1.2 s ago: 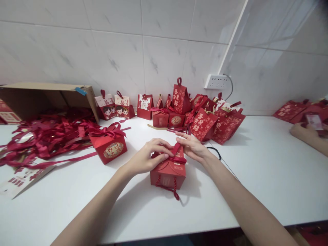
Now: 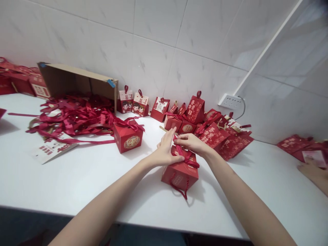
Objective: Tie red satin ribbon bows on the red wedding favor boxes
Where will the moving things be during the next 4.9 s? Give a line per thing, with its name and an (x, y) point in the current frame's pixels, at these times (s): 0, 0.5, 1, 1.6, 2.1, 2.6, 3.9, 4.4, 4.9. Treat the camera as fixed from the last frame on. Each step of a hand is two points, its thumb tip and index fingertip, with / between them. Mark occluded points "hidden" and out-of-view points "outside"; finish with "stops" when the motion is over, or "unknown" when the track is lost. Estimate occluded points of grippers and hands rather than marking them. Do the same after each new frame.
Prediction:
red favor box with ribbon bow and cord handle: (180, 172) (180, 172) (180, 171) (184, 172) (185, 170) (186, 169) (184, 164) (186, 153) (186, 153)
left hand: (184, 159)/(178, 130) (184, 158)/(184, 160) (184, 157)/(183, 159) (185, 155)/(185, 154) (180, 159)/(167, 163) (177, 157)/(166, 162) (179, 152)/(178, 143) (176, 142)/(173, 144) (181, 144)/(176, 146)
right hand: (174, 143)/(175, 145) (175, 145)/(173, 144) (191, 157)/(196, 163) (196, 158)/(199, 159) (193, 161)/(199, 170) (199, 161)/(203, 169) (197, 177)/(190, 142) (187, 168)/(201, 139) (185, 169)/(200, 139)

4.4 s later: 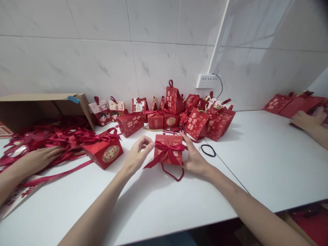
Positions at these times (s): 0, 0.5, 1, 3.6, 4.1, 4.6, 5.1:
left hand: (153, 143)/(152, 145) (157, 143)/(154, 147) (172, 165)/(175, 165) unknown

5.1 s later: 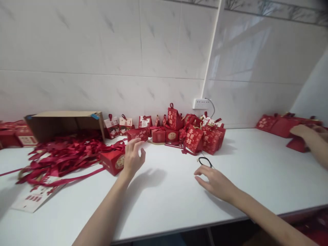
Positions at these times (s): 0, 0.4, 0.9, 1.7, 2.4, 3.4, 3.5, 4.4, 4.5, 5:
red favor box with gold emblem and satin ribbon: (114, 160) (123, 157) (160, 167) (160, 162) (160, 160) (161, 168) stops
left hand: (139, 149)/(140, 142) (114, 145)/(114, 145) (151, 147)/(156, 152) (114, 142)/(114, 143) (149, 111)/(152, 114) (155, 151)/(151, 159) (155, 151)/(150, 160) (153, 152)/(145, 160) stops
right hand: (197, 176)/(195, 177) (158, 162)/(156, 161) (171, 149)/(171, 152) unknown

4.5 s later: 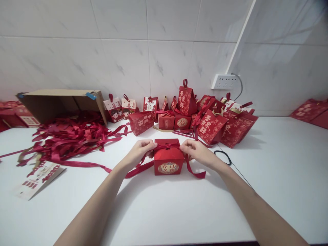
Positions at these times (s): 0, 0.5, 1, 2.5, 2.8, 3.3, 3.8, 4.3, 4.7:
red favor box with gold emblem and satin ribbon: (168, 158) (168, 158) (167, 159) (178, 166) stops
left hand: (158, 144)/(148, 153) (155, 143)/(145, 153) (156, 147)/(146, 153) (176, 146)/(181, 142) (179, 145)/(179, 145) (172, 143)/(169, 144) (177, 139)/(173, 139) (175, 137)/(173, 138) (176, 138)/(174, 140)
right hand: (179, 145)/(183, 151) (181, 143)/(186, 154) (185, 149)/(188, 155) (187, 137)/(183, 143) (186, 142)/(186, 145) (179, 148)/(178, 150) (177, 148)/(173, 149) (176, 147)/(173, 147) (175, 146)/(171, 149)

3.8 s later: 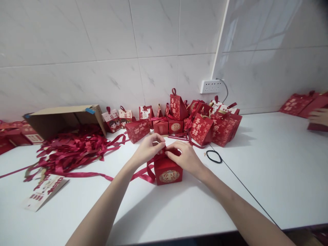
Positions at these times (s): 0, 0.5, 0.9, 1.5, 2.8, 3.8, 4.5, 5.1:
left hand: (166, 143)/(164, 144) (164, 142)/(163, 142) (166, 143)/(165, 144) (158, 158)/(155, 158) (161, 143)/(160, 145) (166, 154)/(169, 157) (163, 150)/(169, 155) (164, 150)/(168, 159)
right hand: (168, 152)/(165, 153) (167, 151)/(165, 151) (167, 150)/(163, 153) (165, 153)/(162, 153) (165, 153)/(160, 154) (167, 151)/(168, 151) (169, 156)/(169, 154) (170, 155)/(169, 159)

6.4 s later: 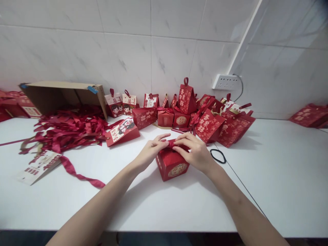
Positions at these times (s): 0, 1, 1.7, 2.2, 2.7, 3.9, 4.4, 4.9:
red favor box with gold emblem and satin ribbon: (173, 163) (173, 157) (170, 159) (169, 162) (169, 161) (168, 158) stops
left hand: (169, 141)/(173, 148) (166, 140)/(169, 147) (164, 141)/(165, 141) (166, 140)/(168, 143) (163, 143)/(164, 144) (164, 142)/(160, 146) stops
right hand: (176, 145)/(172, 146) (186, 139)/(184, 142) (176, 144)/(175, 146) (177, 144)/(175, 145) (179, 144)/(172, 145) (177, 142)/(185, 152) (177, 147)/(185, 153) (181, 151)/(189, 153)

